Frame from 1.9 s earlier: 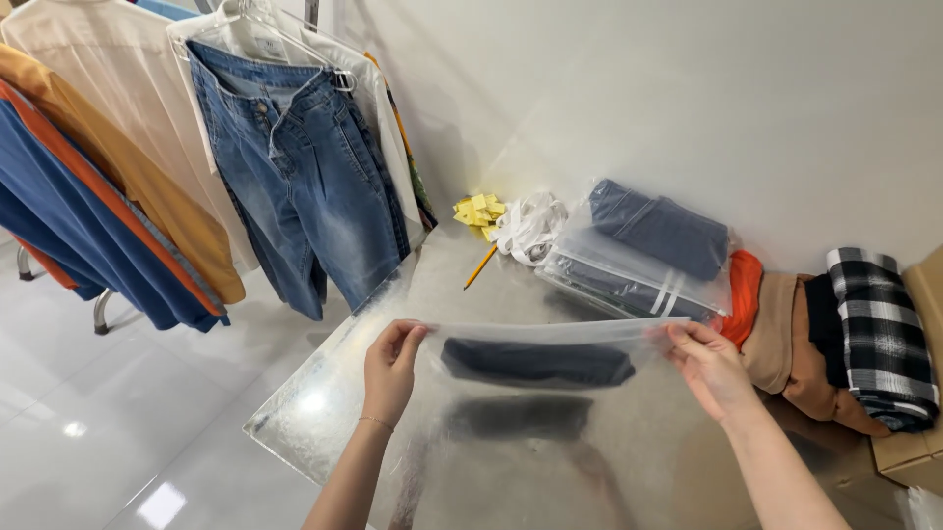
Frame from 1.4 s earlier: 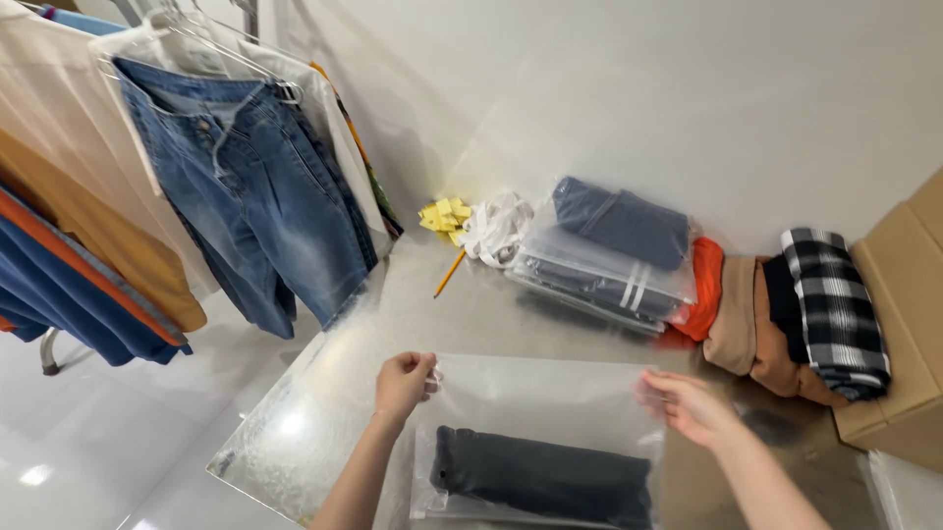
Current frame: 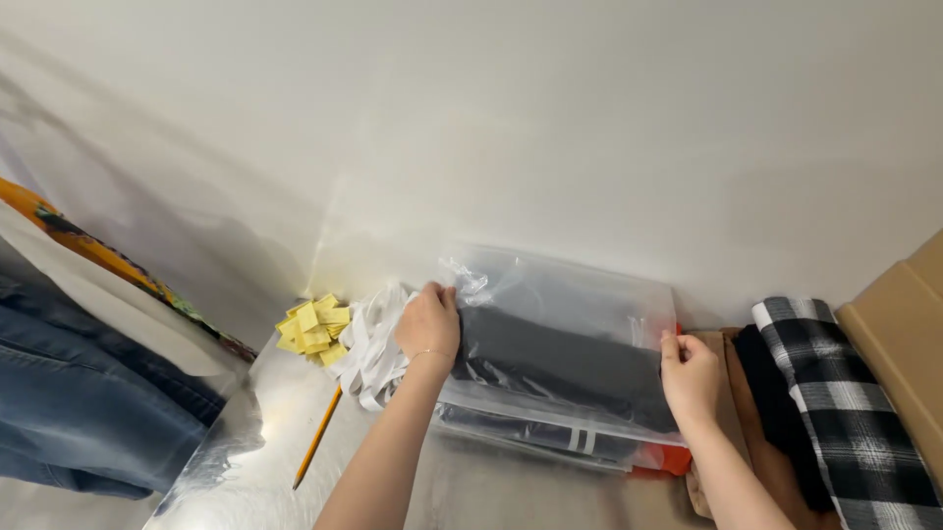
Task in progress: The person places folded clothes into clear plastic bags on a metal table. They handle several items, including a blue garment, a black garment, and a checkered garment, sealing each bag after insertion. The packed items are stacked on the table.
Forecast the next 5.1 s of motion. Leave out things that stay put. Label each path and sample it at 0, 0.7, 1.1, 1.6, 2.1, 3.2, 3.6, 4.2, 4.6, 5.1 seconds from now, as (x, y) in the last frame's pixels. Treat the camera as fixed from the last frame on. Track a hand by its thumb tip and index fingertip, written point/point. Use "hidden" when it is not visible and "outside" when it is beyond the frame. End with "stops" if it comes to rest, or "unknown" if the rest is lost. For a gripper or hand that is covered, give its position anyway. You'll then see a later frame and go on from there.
left hand: (451, 288)/(443, 294) (558, 314)/(541, 277) (558, 316)/(540, 277) (551, 316)/(533, 278) (555, 417)/(551, 331) outside outside outside outside outside
right hand: (666, 334)/(663, 344) (567, 325)/(572, 286) (565, 325)/(570, 288) (579, 325)/(584, 298) (572, 330)/(579, 299) outside outside outside outside outside

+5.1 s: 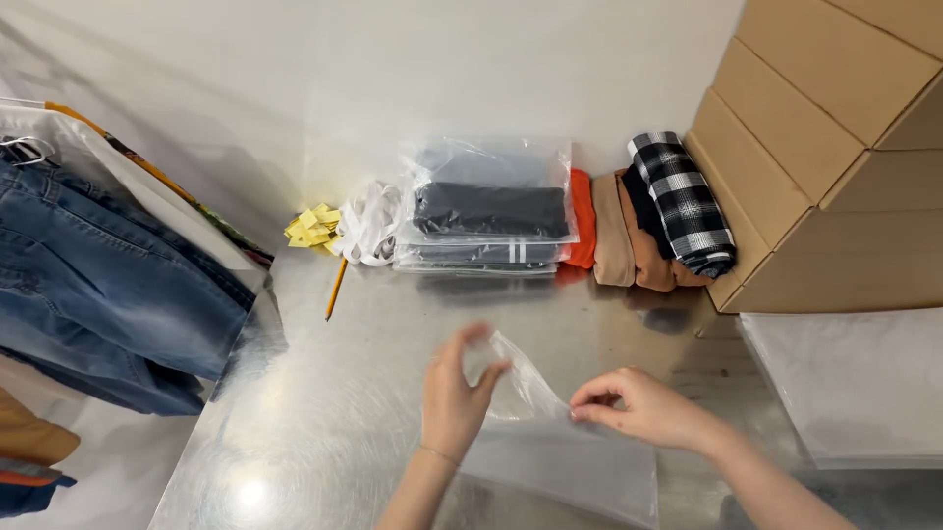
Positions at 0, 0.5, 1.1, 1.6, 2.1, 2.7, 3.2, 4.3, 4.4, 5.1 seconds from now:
clear plastic zip bag: (553, 442) (513, 418) (489, 429) (493, 438) (489, 422) (502, 397) (491, 401) (513, 414) (513, 414) (501, 433)
black and white checkered garment: (682, 203) (682, 203) (682, 203) (682, 203) (682, 203) (682, 203) (669, 191) (755, 388) (763, 388) (732, 419)
left hand: (508, 364)/(485, 341) (525, 389)/(529, 413) (348, 381)/(360, 396) (556, 471)/(565, 432) (634, 471)/(610, 444) (605, 449)/(604, 423) (598, 455)/(613, 441) (753, 427)/(731, 406) (769, 418)/(741, 394) (627, 435)/(623, 433)
right hand: (572, 408)/(572, 419) (528, 399)/(533, 408) (635, 380)/(636, 382) (654, 475)/(659, 472) (638, 509)/(636, 506) (602, 349)/(594, 351) (659, 257)/(679, 209) unknown

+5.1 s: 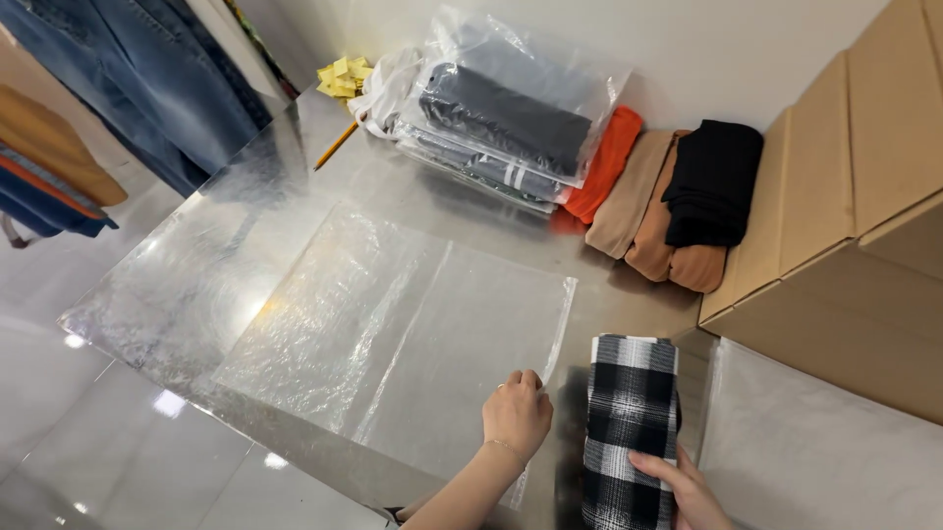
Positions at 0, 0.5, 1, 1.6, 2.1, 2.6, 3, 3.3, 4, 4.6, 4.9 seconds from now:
clear plastic zip bag: (405, 339) (399, 337) (380, 358) (407, 337) (402, 301) (330, 326) (351, 333) (338, 340) (321, 336) (289, 336) (290, 349)
black and white checkered garment: (631, 433) (582, 422) (540, 420) (394, 322) (327, 224) (314, 226) (314, 226) (314, 226) (317, 238) (352, 306) (354, 328)
left hand: (535, 400)/(534, 397) (532, 386)/(534, 392) (527, 412)/(526, 409) (339, 414)/(325, 445) unknown
right hand: (634, 455)/(635, 428) (593, 445)/(596, 405) (547, 401)/(536, 394) (424, 305)/(428, 302) (356, 206)/(359, 216) (398, 296)/(415, 274) (364, 476)/(354, 479) (468, 395)/(462, 393) (439, 318)/(413, 289) (456, 370)/(456, 377) (451, 357)/(463, 386)

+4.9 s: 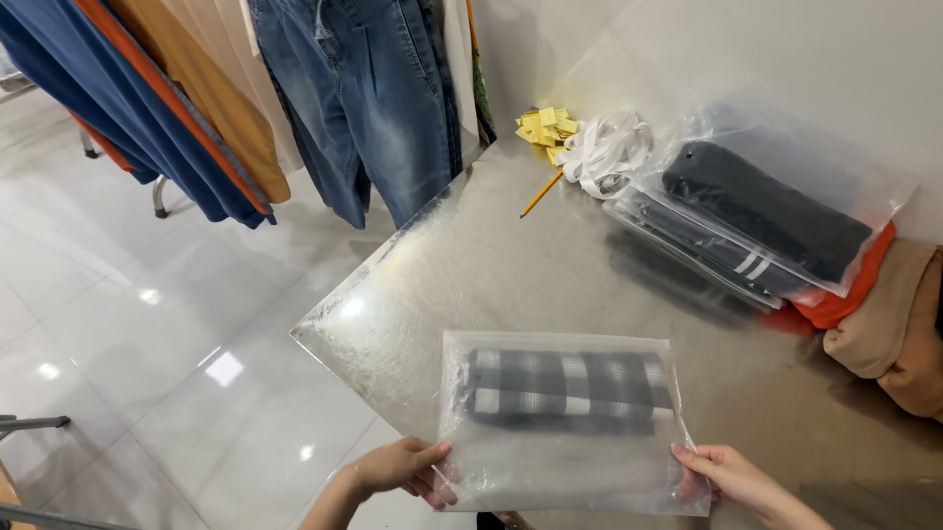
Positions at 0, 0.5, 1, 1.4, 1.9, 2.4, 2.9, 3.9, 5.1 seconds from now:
clear plastic zip bag: (567, 423) (570, 408) (564, 397) (563, 395) (563, 413) (576, 404) (816, 183) (787, 168) (795, 172)
black and white checkered garment: (566, 390) (567, 376) (563, 375) (562, 375) (558, 380) (573, 381) (823, 165) (795, 145) (814, 144)
left hand: (451, 441)/(454, 480) (573, 406)/(554, 349) (571, 409)/(556, 350) (568, 410)/(556, 354) (462, 401)/(426, 381) (483, 370)/(482, 374) (713, 114)/(693, 119) (784, 139)/(782, 110) (691, 442)/(708, 413)
right hand: (673, 445)/(688, 483) (573, 396)/(592, 343) (566, 399)/(584, 352) (561, 400)/(582, 353) (667, 398)/(679, 395) (686, 403)/(700, 413) outside (803, 171)/(832, 144) outside

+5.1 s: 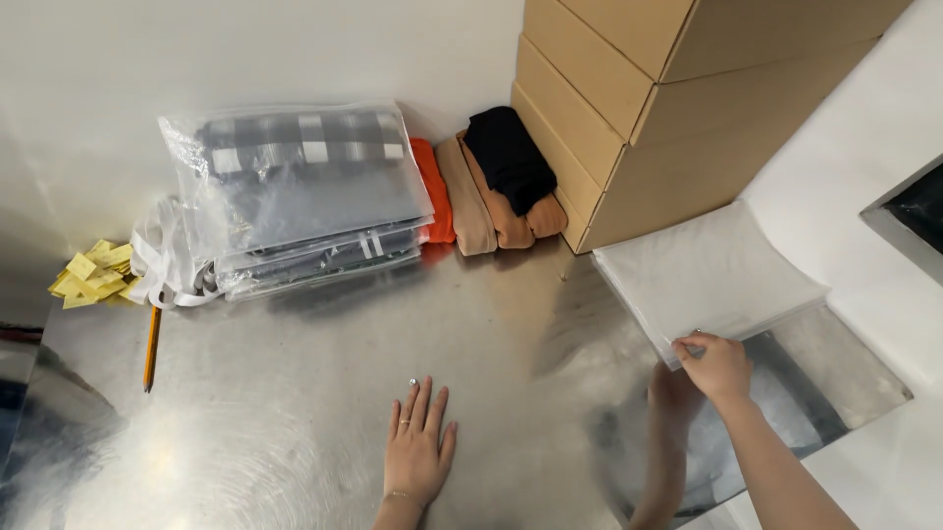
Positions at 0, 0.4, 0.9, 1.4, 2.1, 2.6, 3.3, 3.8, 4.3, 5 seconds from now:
clear plastic zip bag: (707, 277) (709, 278) (696, 286) (545, 368) (506, 410) (465, 422) (407, 443) (396, 489) (374, 466) (386, 455)
left hand: (454, 424)/(445, 389) (454, 422)/(446, 388) (456, 421)/(447, 385) (449, 384)/(458, 401) (465, 432)/(477, 426) (368, 391)/(339, 404) (220, 473)/(240, 452) (402, 480)/(403, 443) (580, 522)/(584, 506) (579, 437)/(573, 433)
right hand: (675, 343)/(677, 344) (673, 350)/(671, 352) (649, 344)/(653, 344) (514, 471)/(507, 481) (483, 379)/(509, 355) (444, 398)/(457, 411) (520, 283)/(509, 293) (552, 383)/(558, 388) outside (587, 448)/(589, 451)

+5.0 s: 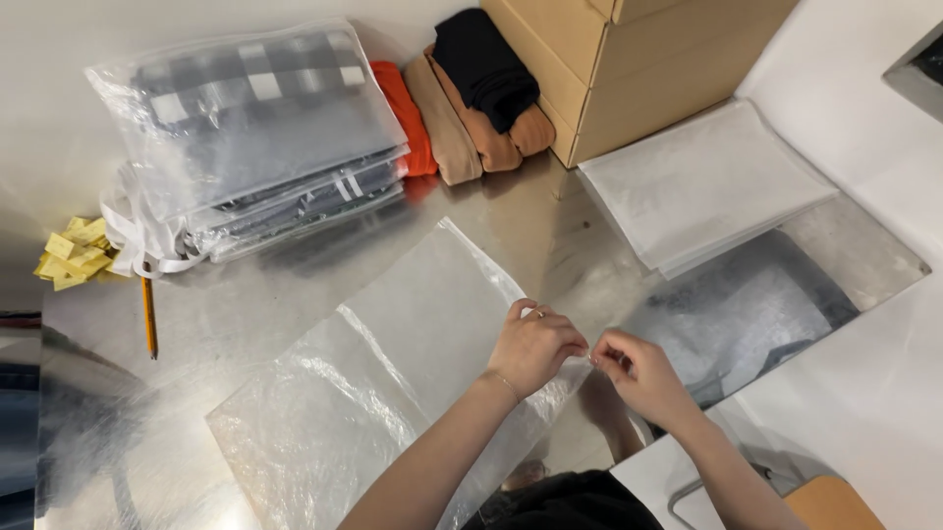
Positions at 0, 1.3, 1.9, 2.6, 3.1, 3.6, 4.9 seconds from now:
clear plastic zip bag: (398, 390) (447, 363) (342, 358) (345, 374) (345, 374) (335, 385) (355, 430)
folded black garment: (485, 66) (485, 66) (481, 68) (477, 300) (532, 296) (580, 293) (508, 367)
left hand: (583, 352)/(578, 348) (382, 415)/(316, 396) (296, 366)/(258, 341) (482, 292)/(459, 291) (515, 276)/(511, 306) (465, 327)/(467, 333) (501, 404)/(490, 404)
right hand: (592, 360)/(594, 363) (598, 267)/(600, 256) (488, 121)/(491, 63) (532, 346)/(525, 318) unknown

